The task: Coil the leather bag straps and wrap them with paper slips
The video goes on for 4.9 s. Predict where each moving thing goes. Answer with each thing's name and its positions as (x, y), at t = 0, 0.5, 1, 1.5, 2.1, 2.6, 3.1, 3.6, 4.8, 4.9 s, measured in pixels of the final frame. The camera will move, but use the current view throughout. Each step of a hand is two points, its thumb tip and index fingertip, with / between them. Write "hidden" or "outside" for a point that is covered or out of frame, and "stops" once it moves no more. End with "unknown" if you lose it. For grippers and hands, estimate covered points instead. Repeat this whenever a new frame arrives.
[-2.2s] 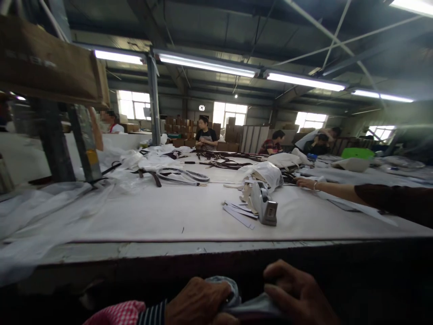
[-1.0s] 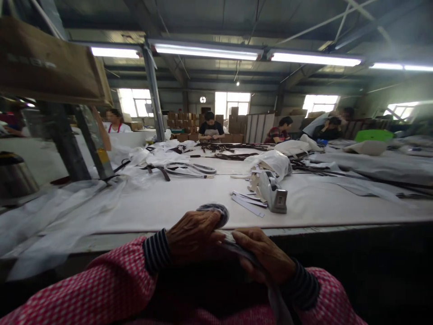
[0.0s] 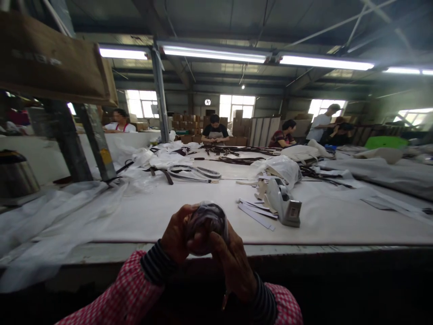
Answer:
white-sleeved leather strap with gold clasps: (206, 226) (208, 213) (202, 225) (199, 228) (200, 214) (200, 211) (203, 214) (223, 198) (219, 198) (219, 198)
white paper slip: hidden hidden hidden hidden hidden hidden (252, 211) (252, 207) (236, 201) (230, 205)
left hand: (200, 206)/(200, 238) (203, 199)/(211, 211) (203, 235)/(196, 234) (200, 244)/(196, 241) (197, 229)/(202, 224) (202, 222)/(202, 222) (202, 222)/(200, 223) (222, 194)/(221, 200) (215, 193)/(220, 191) (215, 193)/(219, 190)
right hand: (216, 237)/(212, 222) (218, 211)/(213, 211) (209, 228)/(205, 219) (210, 233)/(203, 226) (200, 228)/(196, 221) (202, 223)/(201, 220) (254, 219)/(256, 219) (261, 217)/(260, 218) (245, 205)/(247, 212) (238, 207)/(242, 214)

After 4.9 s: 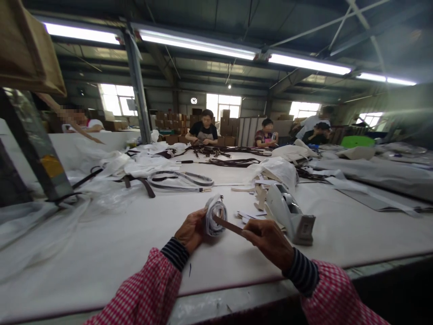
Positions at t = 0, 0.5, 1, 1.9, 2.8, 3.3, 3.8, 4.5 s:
white-sleeved leather strap with gold clasps: (216, 217) (215, 215) (213, 214) (213, 213) (208, 227) (210, 239) (207, 239) (200, 239)
white paper slip: (232, 227) (230, 227) (234, 223) (227, 222) (210, 221) (206, 234) (206, 237) hidden
left hand: (210, 210)/(216, 205) (209, 208)/(214, 207) (207, 206)/(212, 202) (208, 206)/(214, 204) (208, 216)/(208, 225) (214, 247)/(210, 251) (207, 251)/(204, 234) (207, 254)/(204, 246)
right hand: (243, 230)/(247, 239) (240, 232)/(243, 239) (242, 228)/(246, 235) (234, 225)/(238, 231) (220, 236)/(214, 238) (213, 247)/(214, 255) (211, 246)/(212, 250) (205, 250)/(211, 251)

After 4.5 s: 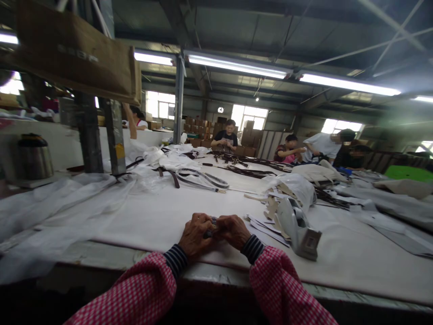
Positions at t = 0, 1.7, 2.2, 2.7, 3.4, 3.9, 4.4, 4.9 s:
white-sleeved leather strap with gold clasps: (213, 225) (218, 282) (219, 216) (220, 224) (215, 219) (230, 238) (232, 238) (228, 244)
white paper slip: hidden (223, 261) (220, 220) (219, 231) (216, 221) (232, 240) (235, 241) (230, 234)
left hand: (216, 238)/(216, 231) (223, 259)/(217, 268) (219, 225)/(218, 225) (218, 232)/(217, 233) (216, 225)/(212, 226) (230, 240)/(224, 247) (234, 241)/(230, 248) (229, 233)/(222, 253)
right hand: (216, 234)/(220, 236) (240, 282)/(221, 252) (322, 239)/(314, 230) (315, 225)/(318, 230) (315, 241)/(323, 252) (280, 250)/(283, 265) (242, 244)/(249, 263) (235, 234)/(240, 253)

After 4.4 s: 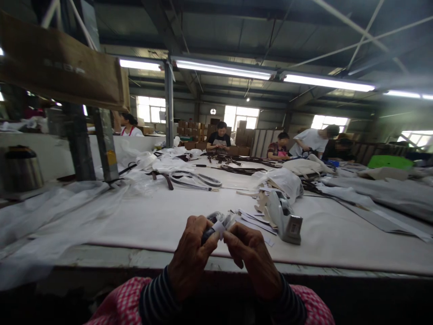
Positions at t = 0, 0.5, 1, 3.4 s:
white-sleeved leather strap with gold clasps: (216, 227) (213, 232) (204, 237) hidden
white paper slip: (219, 229) (215, 224) (209, 225) hidden
left hand: (218, 229)/(215, 236) (214, 223)/(208, 240) (203, 221)/(200, 238) (175, 208)/(177, 205)
right hand: (224, 230)/(230, 246) (219, 223)/(225, 240) (212, 227)/(209, 247) (219, 233)/(215, 237)

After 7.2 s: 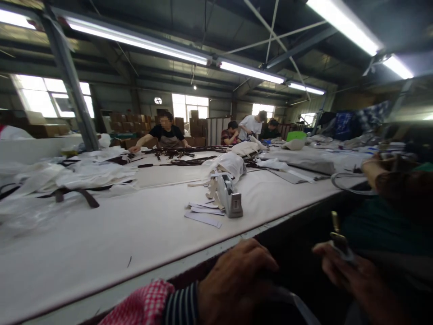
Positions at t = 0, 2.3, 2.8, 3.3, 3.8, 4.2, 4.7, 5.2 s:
white-sleeved leather strap with gold clasps: (304, 302) (170, 242) (168, 259) (176, 262) (178, 258) (186, 254) (211, 264) (190, 242)
left hand: (279, 285)/(285, 271) (194, 240)/(201, 242) (164, 268)/(173, 298) (186, 266)/(180, 292) (183, 274)/(181, 284) (172, 286)/(175, 309) (187, 276)/(192, 308) (200, 247)/(205, 244)

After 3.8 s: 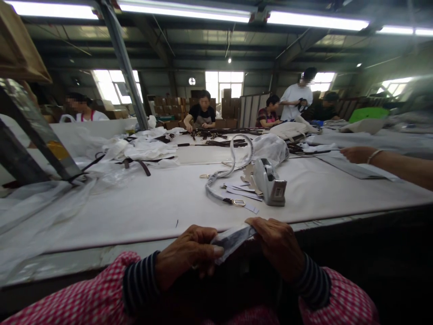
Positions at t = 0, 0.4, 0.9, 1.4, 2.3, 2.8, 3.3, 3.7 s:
white-sleeved leather strap with gold clasps: (232, 241) (239, 234) (253, 236) (236, 223) (228, 239) (213, 196) (230, 223) (201, 177)
left hand: (227, 251)/(223, 259) (218, 260)/(220, 280) (237, 258)/(244, 292) (247, 232)/(249, 228) (224, 244)/(215, 270) (221, 181)/(227, 181) (223, 231)/(212, 248) (202, 147)/(216, 160)
right hand: (256, 227)/(247, 229) (265, 224)/(254, 220) (269, 224)/(260, 224) (223, 259)/(207, 282) (236, 246)/(231, 224) (216, 241)/(202, 247) (237, 196)/(239, 198) (201, 206)/(192, 211)

